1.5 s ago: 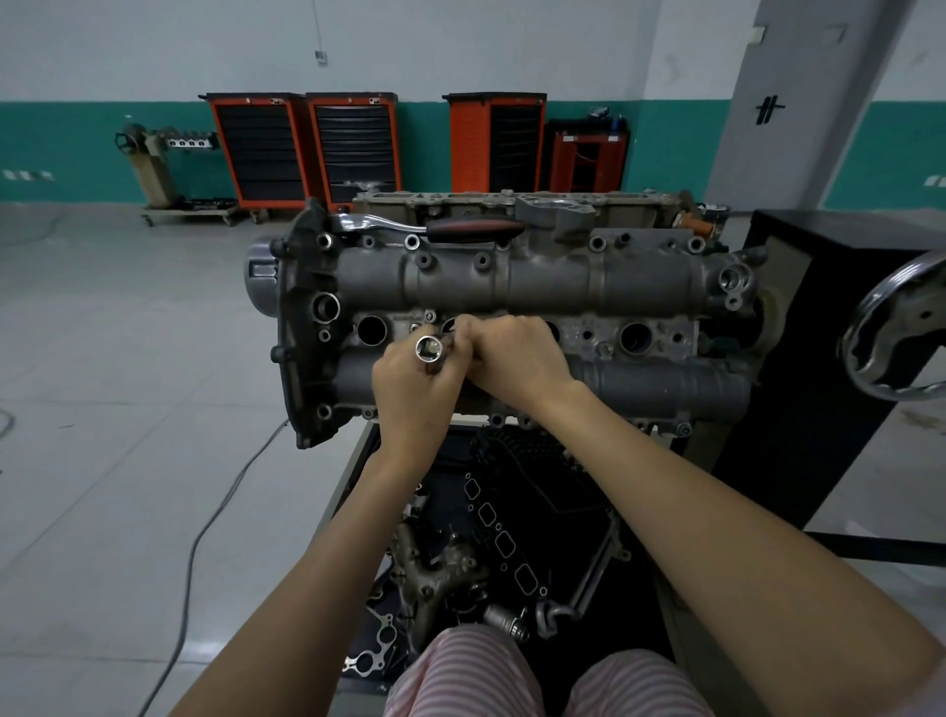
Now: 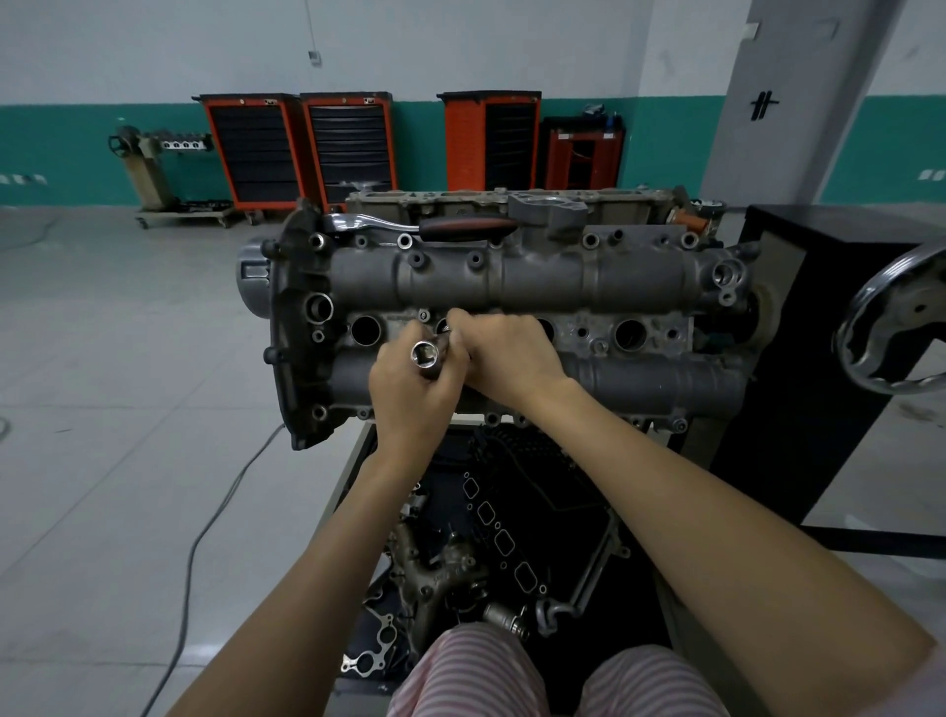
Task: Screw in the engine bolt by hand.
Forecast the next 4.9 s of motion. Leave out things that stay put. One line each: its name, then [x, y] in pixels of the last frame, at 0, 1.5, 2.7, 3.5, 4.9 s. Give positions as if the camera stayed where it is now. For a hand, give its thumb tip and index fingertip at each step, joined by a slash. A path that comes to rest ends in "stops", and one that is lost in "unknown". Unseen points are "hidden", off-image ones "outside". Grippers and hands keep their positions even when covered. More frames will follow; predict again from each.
chrome socket extension bar: [427, 353] [430, 343] [424, 337] [434, 334] [430, 346]

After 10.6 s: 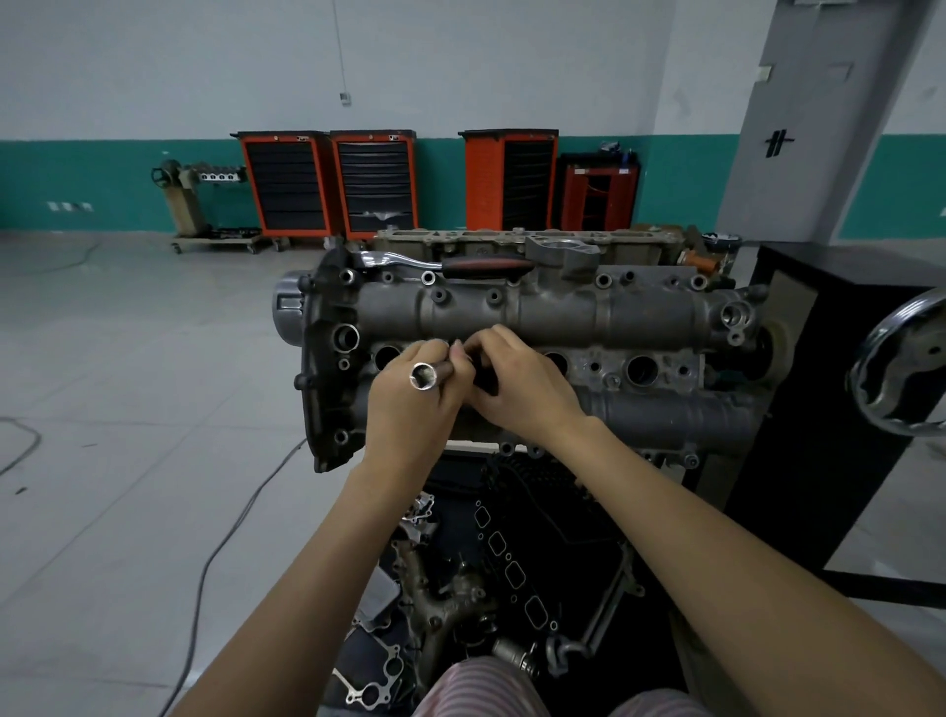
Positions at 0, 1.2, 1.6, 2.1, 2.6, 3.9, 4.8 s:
chrome socket extension bar: [433, 374] [551, 415] [566, 392] [563, 394] [557, 392] [563, 383] [562, 376]
left hand: [454, 343]/[447, 379] [555, 378]/[546, 406] [582, 361]/[551, 390] [587, 357]/[546, 389] [582, 357]/[539, 396] [600, 360]/[551, 416] [601, 354]/[551, 398]
right hand: [460, 376]/[470, 353] [564, 372]/[568, 361] [560, 368]/[571, 368] [557, 372]/[559, 353] [569, 372]/[579, 379] [560, 369]/[578, 369] [560, 371]/[572, 371]

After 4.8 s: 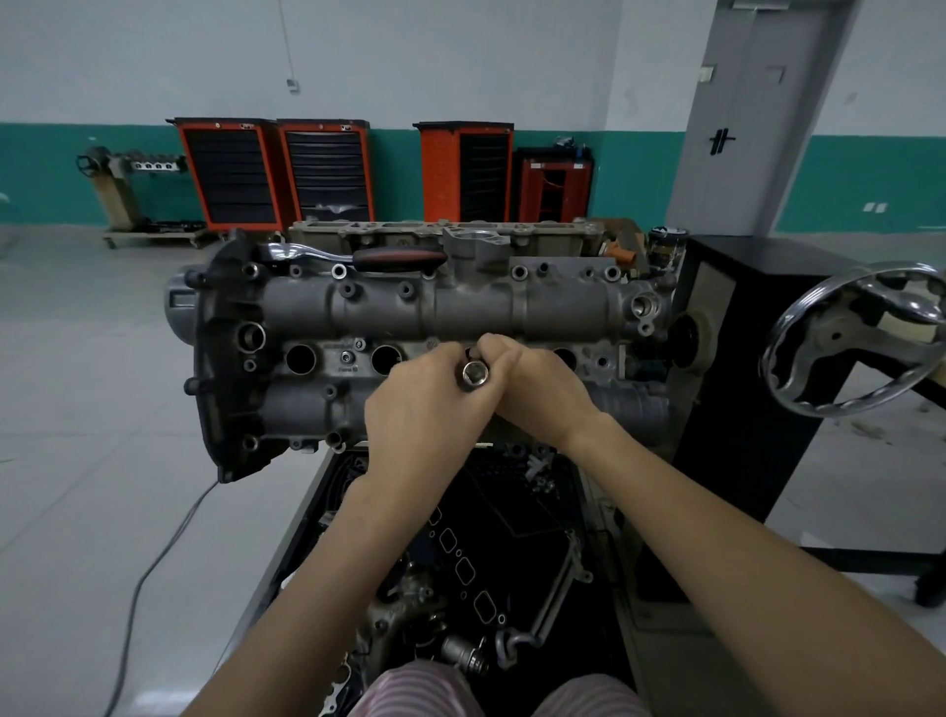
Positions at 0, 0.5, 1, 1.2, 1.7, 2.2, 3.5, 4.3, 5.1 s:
left hand: [508, 348]/[457, 395] [505, 354]/[463, 391] [500, 350]/[453, 393] [488, 355]/[455, 391] [489, 358]/[454, 387] [491, 346]/[447, 383] [488, 346]/[446, 373] [477, 359]/[449, 372] [485, 355]/[452, 374]

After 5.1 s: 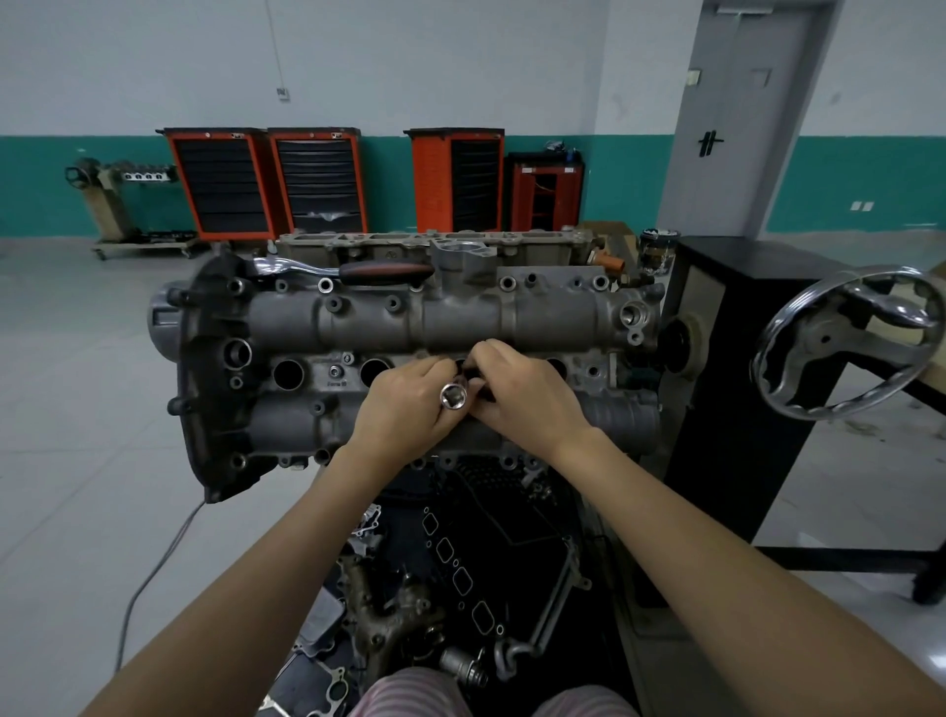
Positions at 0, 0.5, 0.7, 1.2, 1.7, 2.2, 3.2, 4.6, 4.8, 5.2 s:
chrome socket extension bar: [455, 392] [457, 394] [446, 382] [448, 380] [457, 393] [443, 377] [457, 383] [448, 390] [454, 394] [461, 388]
left hand: [474, 367]/[442, 387] [478, 366]/[441, 387] [463, 370]/[442, 385] [465, 365]/[443, 382] [477, 365]/[436, 386] [456, 359]/[440, 379] [464, 378]/[438, 387] [467, 375]/[439, 388] [474, 371]/[437, 392] [467, 379]/[437, 384]
right hand: [465, 382]/[471, 366] [465, 379]/[473, 366] [464, 391]/[455, 355] [463, 389]/[460, 355] [466, 382]/[480, 375] [467, 380]/[463, 361] [464, 380]/[480, 374] [466, 383]/[460, 364] [466, 381]/[479, 371] [466, 382]/[471, 368]

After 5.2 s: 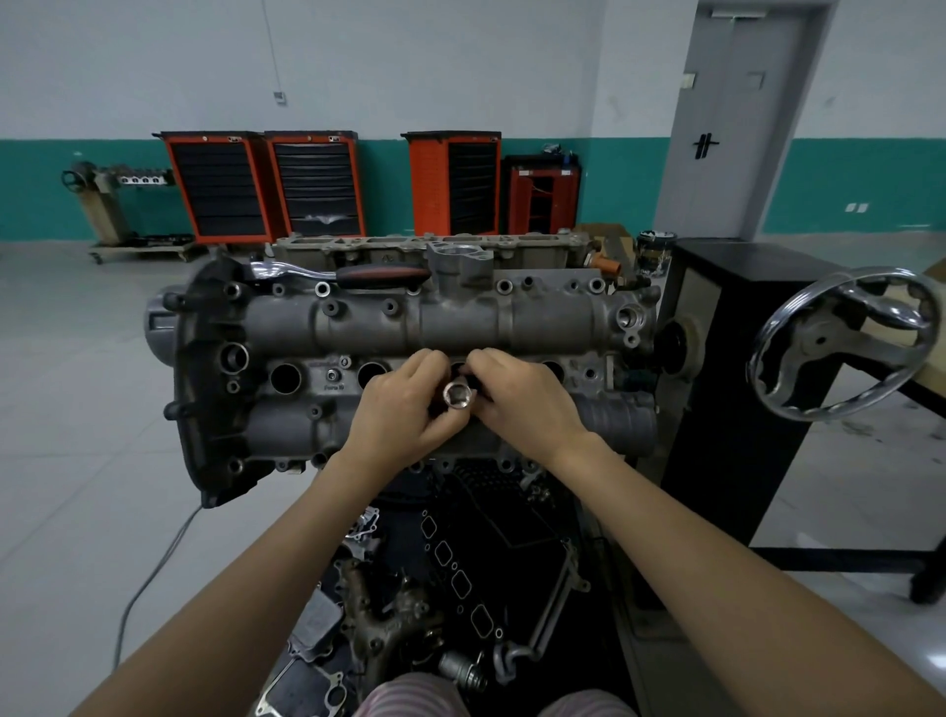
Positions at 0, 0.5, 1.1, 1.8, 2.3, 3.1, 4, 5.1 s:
right hand: [463, 386]/[468, 371] [461, 386]/[464, 371] [463, 388]/[452, 355] [465, 391]/[452, 352] [457, 390]/[456, 353] [468, 385]/[467, 373] [456, 394]/[453, 356] [465, 390]/[461, 367]

